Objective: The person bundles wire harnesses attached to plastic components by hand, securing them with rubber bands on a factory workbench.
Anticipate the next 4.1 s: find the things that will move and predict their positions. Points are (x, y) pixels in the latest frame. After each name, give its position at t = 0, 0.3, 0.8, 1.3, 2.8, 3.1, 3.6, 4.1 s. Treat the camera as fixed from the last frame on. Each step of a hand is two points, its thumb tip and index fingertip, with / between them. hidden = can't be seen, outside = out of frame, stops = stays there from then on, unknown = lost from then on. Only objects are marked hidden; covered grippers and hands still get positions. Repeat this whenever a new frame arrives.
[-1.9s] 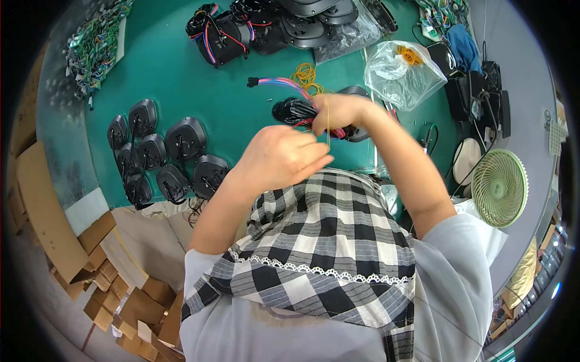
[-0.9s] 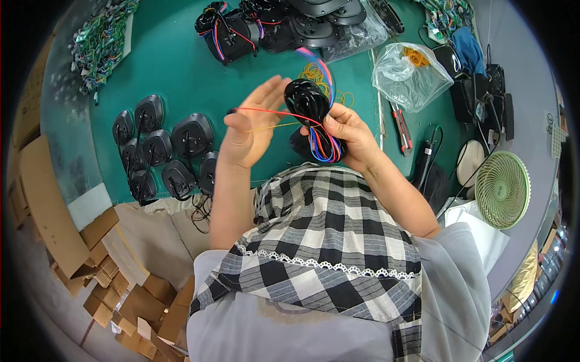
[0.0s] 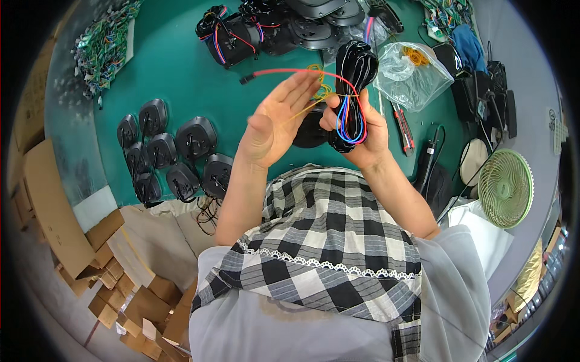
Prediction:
black plastic housing with wire harness: (343, 113) (351, 106) (332, 120) (336, 118) (311, 125) (318, 126) (301, 130) (314, 132)
yellow rubber band: (306, 109) (320, 108) (339, 107) (309, 109) (270, 120) (282, 118) (275, 130) (291, 125)
left hand: (252, 120)/(304, 71) (329, 156)/(326, 76) (315, 120)/(309, 112) (295, 125)/(277, 115) (230, 126)/(235, 101) (226, 131)/(235, 106) (240, 116)/(276, 70) (297, 103)/(298, 96)
right hand: (367, 90)/(341, 86) (309, 132)/(312, 125) (330, 97)/(323, 102) (341, 98)/(334, 95) (301, 125)/(297, 124) (346, 100)/(308, 98) (305, 128)/(298, 117) (303, 136)/(298, 109)

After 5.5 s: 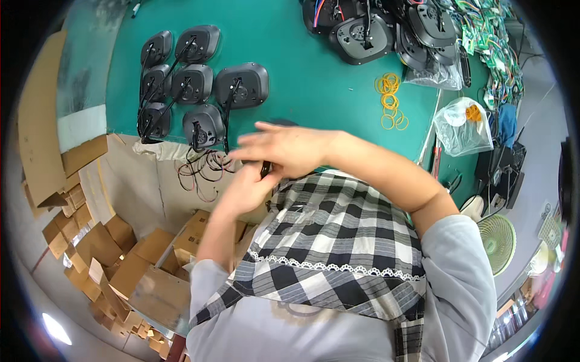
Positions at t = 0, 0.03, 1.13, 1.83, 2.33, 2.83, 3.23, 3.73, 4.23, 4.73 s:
black plastic housing with wire harness: (266, 167) (264, 169) (400, 126) (380, 166) (366, 156) (364, 136) (356, 120) (356, 109) (368, 133) (359, 142)
left hand: (277, 176)/(272, 176) (277, 176)/(272, 173) (329, 123)/(329, 110) (290, 92)/(281, 92) (194, 41)/(191, 56) (235, 102)/(232, 100) (312, 173)/(305, 163) (311, 163)/(304, 151) (300, 87)/(321, 115) (328, 138)/(300, 130)
right hand: (279, 148)/(250, 141) (272, 170)/(243, 165) (442, 56)/(421, 22) (391, 89)/(351, 77) (360, 129)/(322, 133) (349, 129)/(308, 145) (288, 131)/(300, 104) (312, 108)/(342, 67) (422, 122)/(351, 87) (367, 120)/(326, 150)

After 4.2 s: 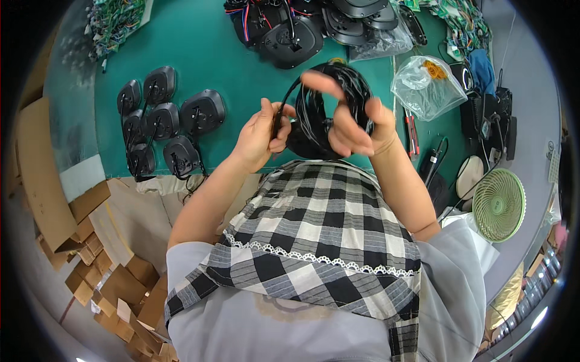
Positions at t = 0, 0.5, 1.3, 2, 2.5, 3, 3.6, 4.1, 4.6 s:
black plastic housing with wire harness: (319, 122) (315, 133) (318, 115) (344, 137) (375, 143) (356, 125) (322, 123) (357, 119) (349, 128)
yellow rubber band: hidden hidden hidden hidden hidden (339, 108) (339, 101) (331, 108) (307, 93)
left hand: (264, 95)/(292, 117) (295, 138)/(268, 136) (316, 123)/(315, 101) (347, 150)/(343, 124) (333, 105)/(327, 98) (328, 105)/(324, 105) (320, 84)/(332, 59) (303, 127)/(307, 116) (284, 84)/(283, 81)
right hand: (382, 95)/(305, 82) (328, 110)/(299, 150) (318, 124)/(315, 119) (316, 168)/(313, 149) (380, 124)/(374, 126) (338, 120)/(333, 109) (331, 137)/(331, 132) (354, 95)/(346, 99) (343, 104)/(330, 108)

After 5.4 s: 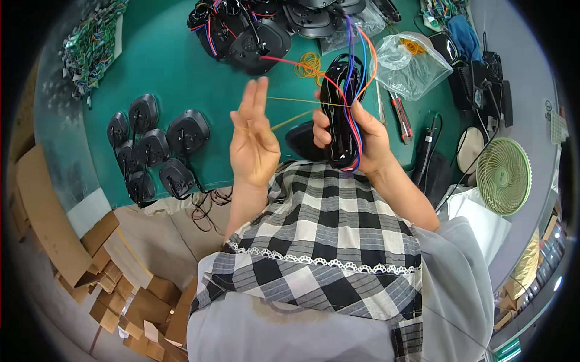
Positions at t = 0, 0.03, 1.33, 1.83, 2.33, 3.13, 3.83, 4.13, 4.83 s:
black plastic housing with wire harness: (335, 122) (335, 122) (315, 111) (294, 108) (281, 116) (287, 53) outside outside outside
black plastic housing with wire harness: (188, 132) (188, 132) (188, 132) (188, 132) (188, 132) (188, 132) (202, 123) (194, 106) (264, 134)
yellow rubber band: (292, 107) (292, 106) (304, 118) (278, 115) (268, 99) hidden hidden hidden hidden
left hand: (227, 114)/(252, 82) (226, 116)/(260, 83) (303, 145)/(300, 140) (213, 111)/(263, 72) (261, 99)/(267, 57) (197, 133)/(190, 130) (213, 184)/(212, 186) (200, 159)/(203, 154) (213, 114)/(219, 115)
right hand: (361, 101)/(316, 94) (360, 101)/(315, 93) (314, 120)/(310, 105) (309, 109)/(298, 98) (293, 131)/(282, 112) outside (247, 17)/(238, 9) (230, 131)/(206, 125) (308, 52)/(259, 53)

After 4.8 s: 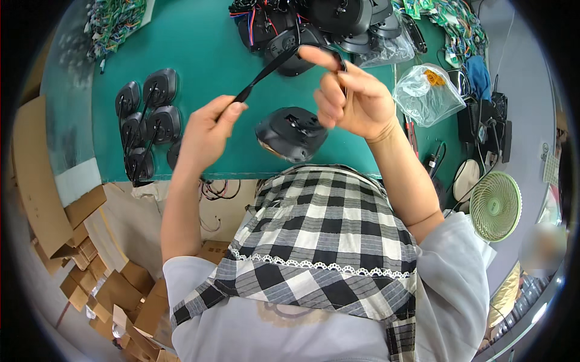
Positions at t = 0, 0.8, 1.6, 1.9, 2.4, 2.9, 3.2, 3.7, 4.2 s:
black plastic housing with wire harness: (292, 132) (322, 158) (303, 135) (324, 140) (306, 128) (319, 131) (305, 99) (328, 116) (317, 131)
left hand: (235, 104)/(239, 107) (238, 190)/(234, 170) (247, 183)/(258, 161) (222, 89)/(219, 94) (284, 132)/(274, 128) (251, 100)/(245, 107) (299, 180)/(292, 164) (292, 123)/(283, 116) (249, 73)/(248, 88)
right hand: (346, 66)/(299, 56) (296, 149)/(274, 172) (285, 141)/(291, 146) (321, 108)/(291, 123) (312, 78)/(303, 61) (330, 88)/(294, 98) (272, 116)/(283, 99) (348, 54)/(318, 50) (351, 79)/(291, 104)

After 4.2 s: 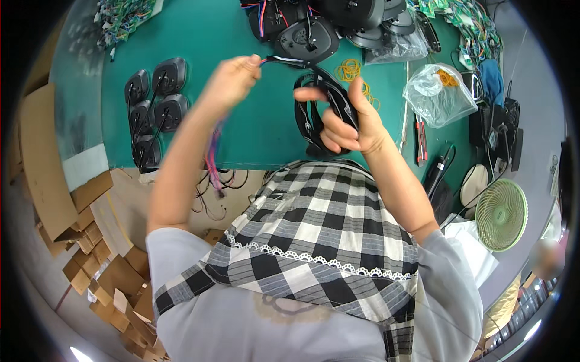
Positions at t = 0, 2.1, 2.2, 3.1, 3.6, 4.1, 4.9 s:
black plastic housing with wire harness: (324, 122) (396, 148) (396, 146) (345, 117) (363, 110) (338, 107) (317, 95)
yellow rubber band: hidden (343, 98) (343, 97) (317, 105) (322, 89) (325, 95) (349, 108)
left hand: (259, 63)/(258, 78) (341, 109)/(338, 102) (340, 109)/(336, 103) (294, 36)/(330, 48) (304, 104)/(285, 113) (266, 89)/(292, 73) (347, 142)/(347, 129)
right hand: (362, 73)/(300, 95) (408, 131)/(400, 129) (408, 129)/(399, 127) (337, 124)/(342, 121) (356, 84)/(346, 89) (343, 111)/(334, 87) (327, 117)/(333, 104)

